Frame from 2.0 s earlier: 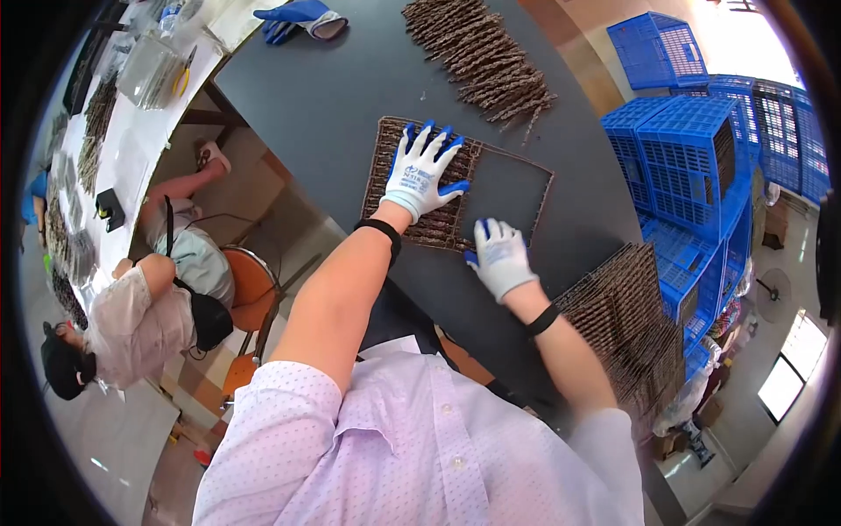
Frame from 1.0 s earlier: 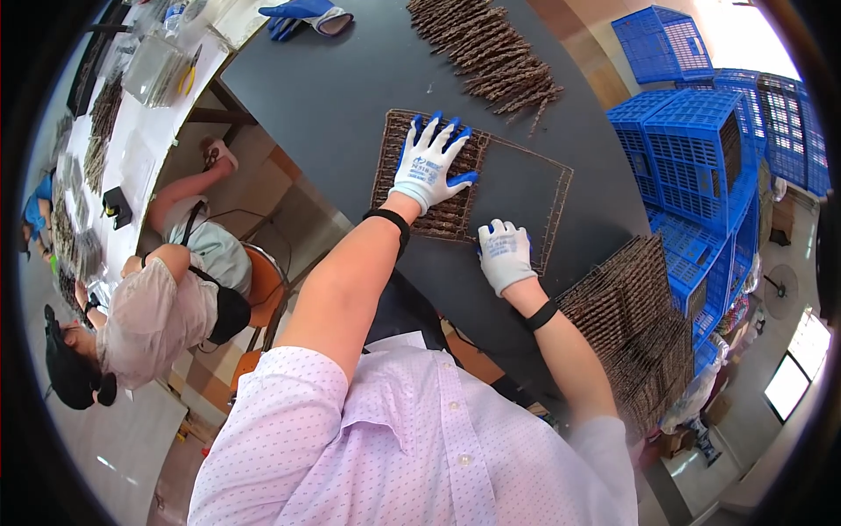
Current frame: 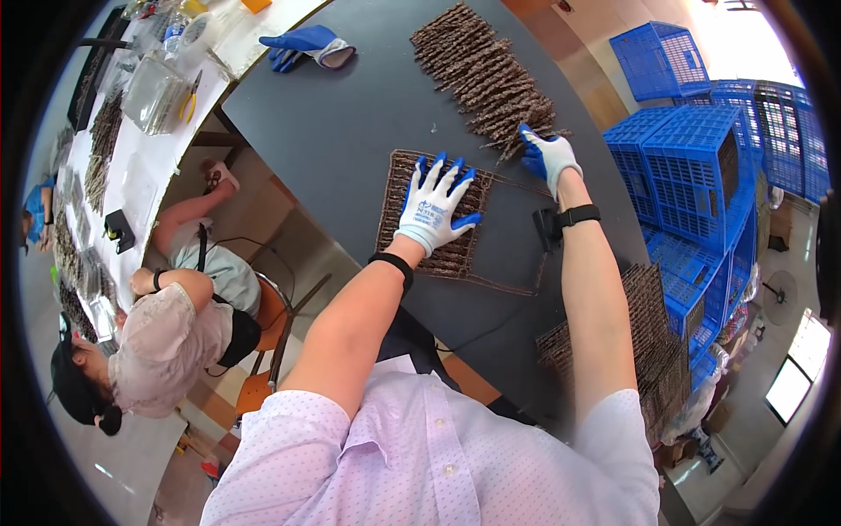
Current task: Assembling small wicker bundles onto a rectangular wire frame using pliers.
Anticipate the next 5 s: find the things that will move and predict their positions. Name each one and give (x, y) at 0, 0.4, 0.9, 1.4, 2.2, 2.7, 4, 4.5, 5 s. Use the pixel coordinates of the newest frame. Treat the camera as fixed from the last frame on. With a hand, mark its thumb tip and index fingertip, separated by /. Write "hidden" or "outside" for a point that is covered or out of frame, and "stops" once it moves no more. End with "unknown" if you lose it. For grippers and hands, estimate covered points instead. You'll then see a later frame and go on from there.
rectangular wire frame: (476, 224) (477, 227) (481, 245) (458, 243) (435, 235) (429, 244) (438, 222) (439, 228) (444, 226)
small bunch of wicker sticks: (532, 142) (509, 108) hidden hidden hidden hidden hidden hidden hidden
left hand: (475, 219)/(471, 172) (479, 223)/(474, 177) (485, 233)/(499, 190) (491, 234)/(481, 194) (474, 272)/(495, 237) (356, 247)/(329, 238) (471, 230)/(457, 191) (467, 218)/(455, 187) (469, 217)/(461, 185)
right hand: (520, 128)/(527, 142) (493, 92)/(506, 114) (515, 210)/(520, 191) (490, 264)/(503, 261) (532, 225)/(533, 226) (514, 229)/(526, 221) (539, 187)/(521, 189) (524, 241)/(516, 246) (531, 216)/(563, 201)

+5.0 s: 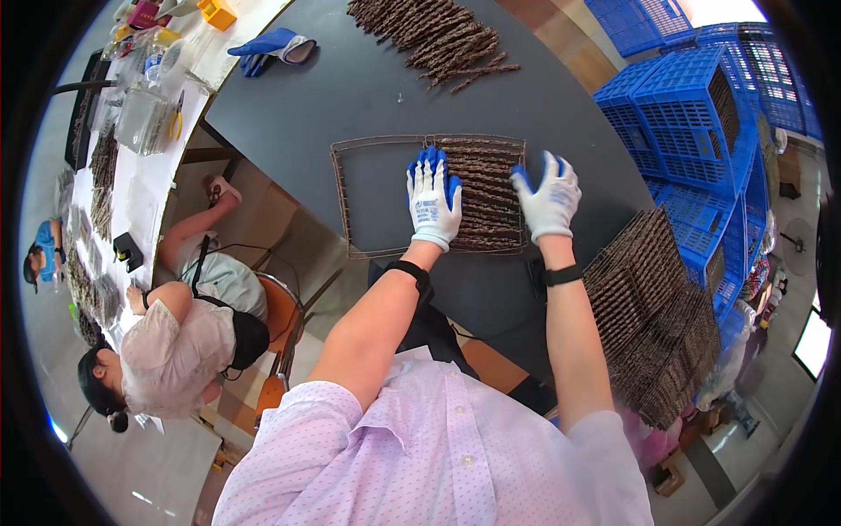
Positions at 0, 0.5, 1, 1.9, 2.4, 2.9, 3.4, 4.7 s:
thick bunch of wicker sticks: (481, 195) (480, 194) (485, 184) (481, 174) (480, 173) (546, 185) (593, 171) hidden
right hand: (517, 172)/(549, 152) (466, 220)/(458, 161) (469, 183)/(467, 155) (467, 193)/(472, 158) (469, 190)/(468, 157) (536, 181)/(552, 154) (617, 156)/(611, 143) (476, 192)/(481, 148)

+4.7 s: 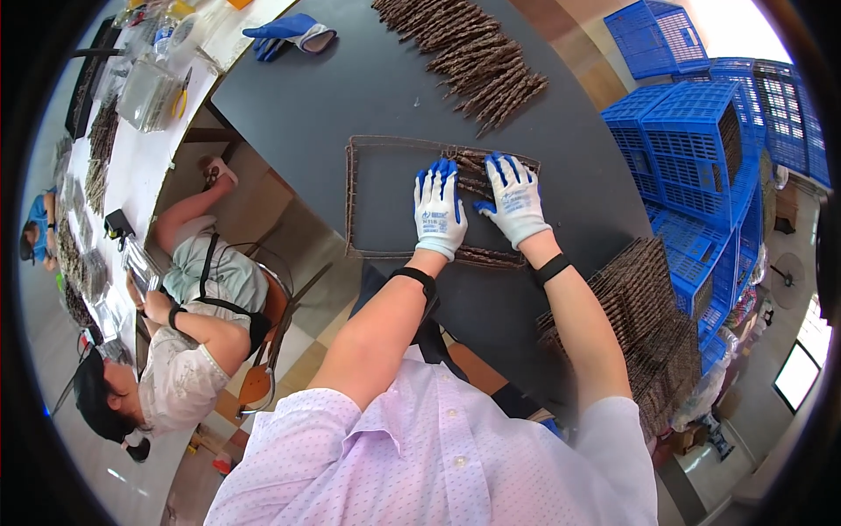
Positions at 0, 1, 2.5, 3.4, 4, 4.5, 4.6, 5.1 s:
rectangular wire frame: (443, 200) (437, 199) (440, 196) (440, 200) (432, 194) (435, 189) (428, 185) (399, 179)
small bunch of wicker sticks: (489, 175) (482, 159) (580, 190) hidden hidden hidden hidden hidden
small bunch of wicker sticks: (489, 258) (489, 258) (489, 258) (489, 261) (482, 253) (475, 250) (469, 248) (509, 224)
thin bunch of wicker sticks: hidden hidden (487, 155) (487, 155) (488, 154) (494, 153) (486, 147) (448, 135)
left hand: (455, 199)/(452, 166) (456, 196)/(448, 163) (454, 187)/(443, 161) (454, 187)/(442, 158) (450, 184)/(427, 146) (449, 180)/(425, 139) (442, 176)/(416, 138) (413, 170)/(387, 139)
right hand: (479, 203)/(489, 159) (475, 183)/(487, 138) (617, 171)/(609, 171) (476, 252)/(480, 230) (470, 253)/(475, 224) (458, 260)/(462, 240) (458, 254)/(458, 238) (501, 210)/(496, 201)

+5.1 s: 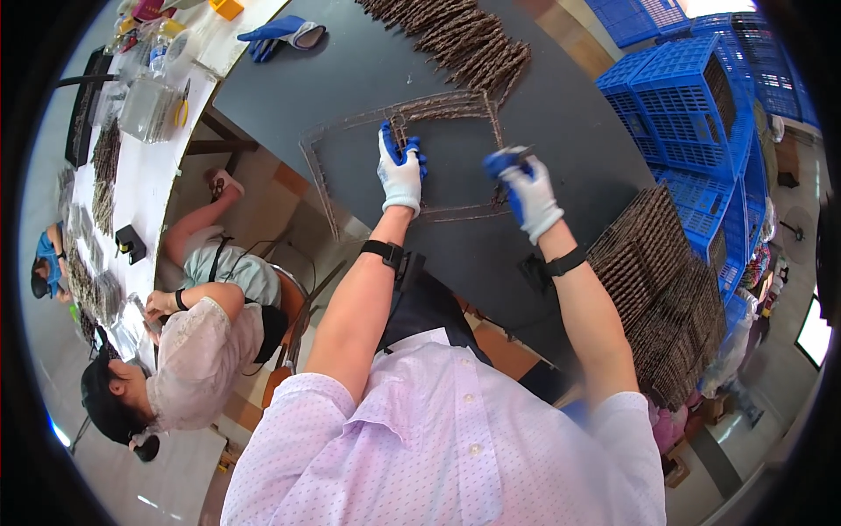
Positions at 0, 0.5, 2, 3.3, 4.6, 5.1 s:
rectangular wire frame: (402, 158) (404, 170) (437, 185) (429, 132) (398, 123) (409, 112)
small bunch of wicker sticks: (510, 168) (541, 122) hidden hidden hidden hidden
thin bunch of wicker sticks: (444, 109) (447, 123) (486, 140) (505, 149) (472, 92) (528, 81)
left hand: (415, 147)/(386, 121) (415, 157)/(389, 128) (451, 166)/(438, 130) (439, 143)/(450, 100) (424, 119)/(424, 77) (432, 115)/(440, 70)
right hand: (503, 171)/(498, 163) (548, 94)/(540, 98) (495, 154)/(490, 130) (524, 129)/(501, 135) (494, 97)/(498, 92) (519, 79)/(531, 72)

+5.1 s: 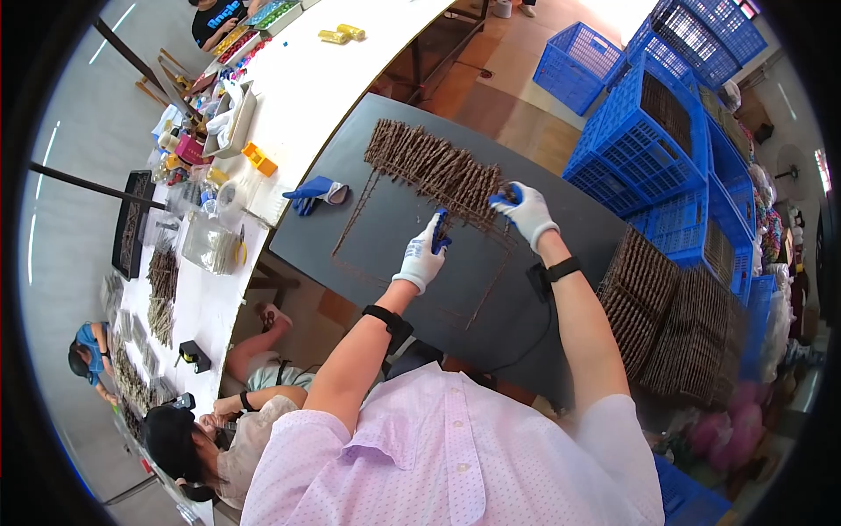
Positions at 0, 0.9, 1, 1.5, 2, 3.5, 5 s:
rectangular wire frame: (423, 247) (429, 251) (428, 250) (428, 260) (416, 254) (454, 257) (566, 459)
thin bunch of wicker sticks: (499, 200) (479, 233) (479, 232) (472, 231) (472, 225) hidden hidden
left hand: (440, 245)/(437, 210) (444, 259)/(455, 229) (443, 259)/(456, 229) (446, 261)/(452, 229) (448, 254)/(455, 221) (465, 260)/(473, 220) (580, 428)/(599, 418)
right hand: (491, 201)/(500, 191) (480, 254)/(479, 243) (480, 253)/(479, 243) (475, 244)/(482, 228) (467, 241)/(468, 232) (546, 288)/(539, 276) (561, 479)/(557, 478)

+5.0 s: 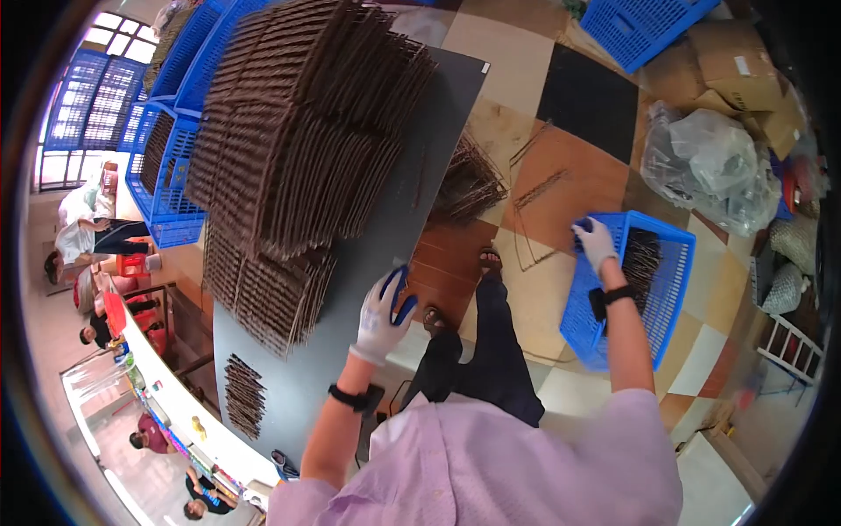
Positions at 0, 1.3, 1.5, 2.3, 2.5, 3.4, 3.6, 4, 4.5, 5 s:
wire frame filled with wicker sticks: (260, 287) (260, 287) (249, 280) (237, 290) (225, 322) (272, 400) (290, 390) (302, 391) (332, 363) (333, 365)
left hand: (415, 302)/(403, 270) (264, 313)/(252, 324) (275, 299)/(278, 294) (272, 308)/(270, 297) (261, 335)/(261, 321) (285, 407)/(281, 406) (291, 392)/(281, 387) (303, 387)/(291, 381) (263, 351)/(251, 346) (263, 376)/(251, 370)
right hand: (572, 227)/(574, 225) (431, 246)/(428, 223) (319, 286)/(310, 245) (284, 289)/(283, 254) (282, 321)/(266, 294) (244, 326)/(271, 328) (286, 318)/(305, 317) (301, 322)/(318, 321) (322, 305)/(333, 303) (322, 305)/(334, 303)

